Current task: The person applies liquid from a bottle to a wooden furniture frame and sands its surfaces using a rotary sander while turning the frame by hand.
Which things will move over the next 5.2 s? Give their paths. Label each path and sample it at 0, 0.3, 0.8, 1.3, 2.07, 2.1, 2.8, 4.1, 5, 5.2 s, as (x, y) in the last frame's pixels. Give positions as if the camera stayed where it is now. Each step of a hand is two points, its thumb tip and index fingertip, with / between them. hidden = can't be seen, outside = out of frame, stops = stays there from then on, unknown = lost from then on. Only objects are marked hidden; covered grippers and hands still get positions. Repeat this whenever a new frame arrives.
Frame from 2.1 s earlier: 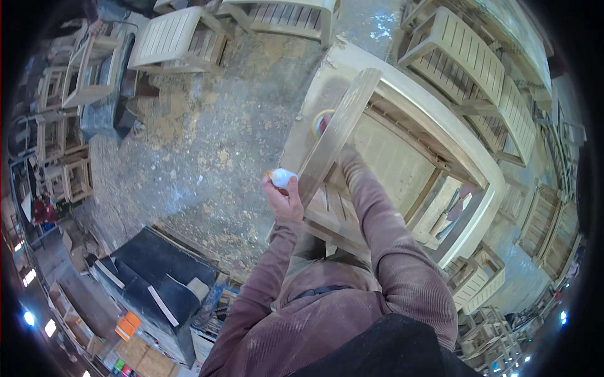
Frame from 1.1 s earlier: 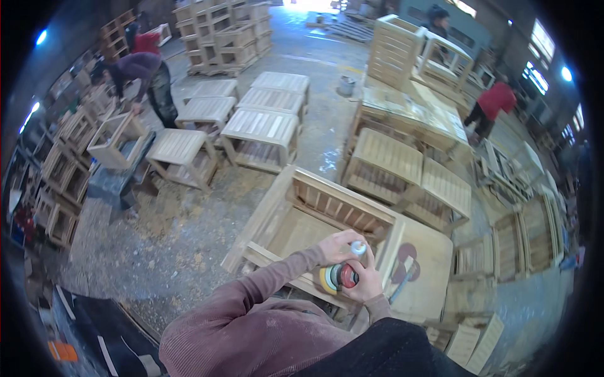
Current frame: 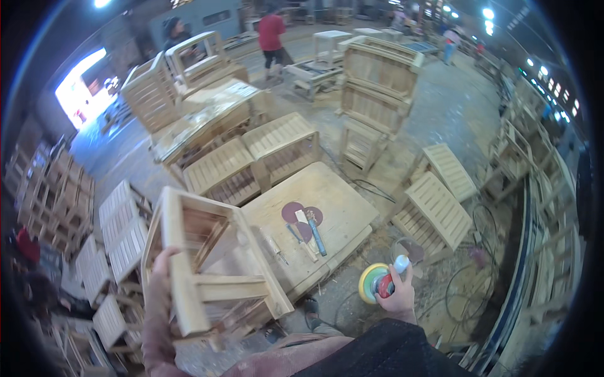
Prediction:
small white squeeze bottle: (401, 264) (364, 265) (227, 249) (150, 272) (129, 310) (130, 310) (132, 310) (130, 314) stops
red rotary sander with yellow pad: (377, 285) (341, 286) (221, 286) (194, 304) (166, 244) (169, 254) (158, 210) (184, 273) (140, 222) (134, 228)
wooden side table frame: (212, 264) (196, 274) (186, 292) stops
left hand: (171, 254)/(179, 259) (134, 290)/(151, 291) (146, 302)/(127, 282) (159, 280)/(157, 267) (134, 307)/(132, 299) (133, 309)/(132, 301) (131, 308)/(133, 303) (128, 311)/(131, 305) stops
right hand: (377, 295)/(388, 265) (344, 297)/(352, 268) (237, 295)/(216, 264) (208, 313)/(187, 295) (160, 230)/(158, 217) (168, 246)/(162, 232) (150, 204)/(150, 195) (186, 272)/(180, 258) (129, 218)/(130, 209) (125, 223)/(125, 212)

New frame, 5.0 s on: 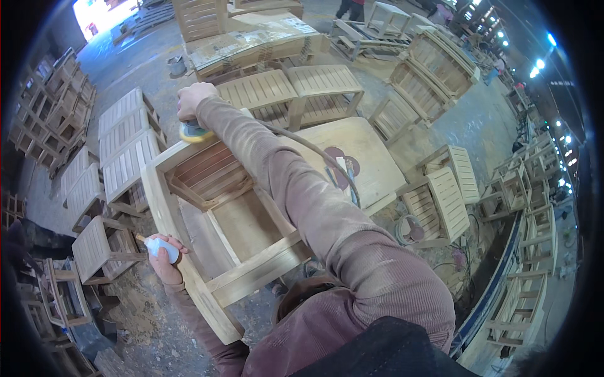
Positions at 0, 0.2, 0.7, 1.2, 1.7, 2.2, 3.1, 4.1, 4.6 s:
small white squeeze bottle: (161, 249) (163, 251) (162, 250) (167, 245) (147, 296) (142, 328) (148, 316) (210, 301) (185, 315)
red rotary sander with yellow pad: (195, 125) (185, 132) (207, 115) (236, 103) (136, 201) (181, 324) (174, 304) (309, 160) (271, 201)
left hand: (161, 249)/(162, 239) (164, 249)/(163, 238) (163, 247)/(165, 238) (167, 243)/(170, 235) (140, 295)/(144, 285) (135, 330)/(137, 320) (142, 318)/(142, 309) (217, 302)/(197, 287) (178, 315)/(173, 305)
right hand: (183, 117)/(184, 107) (177, 123)/(177, 110) (200, 104)/(207, 87) (221, 90)/(229, 81) (125, 199)/(123, 184) (179, 319)/(167, 312) (175, 304)/(163, 295) (308, 161)/(313, 143) (272, 220)/(268, 213)

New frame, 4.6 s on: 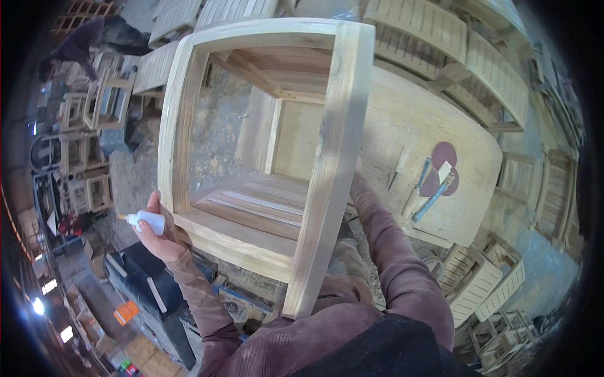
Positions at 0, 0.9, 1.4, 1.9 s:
small white squeeze bottle: (147, 222) (151, 220) (153, 217) (144, 210)
red rotary sander with yellow pad: (333, 157) (267, 151) (293, 141) (414, 203)
left hand: (138, 224)/(147, 203) (145, 221)/(147, 209) (148, 220)/(149, 210) (139, 203)/(141, 194)
right hand: (333, 157)/(335, 148) (271, 155)/(263, 141) (293, 139)/(292, 123) (408, 210)/(427, 199)

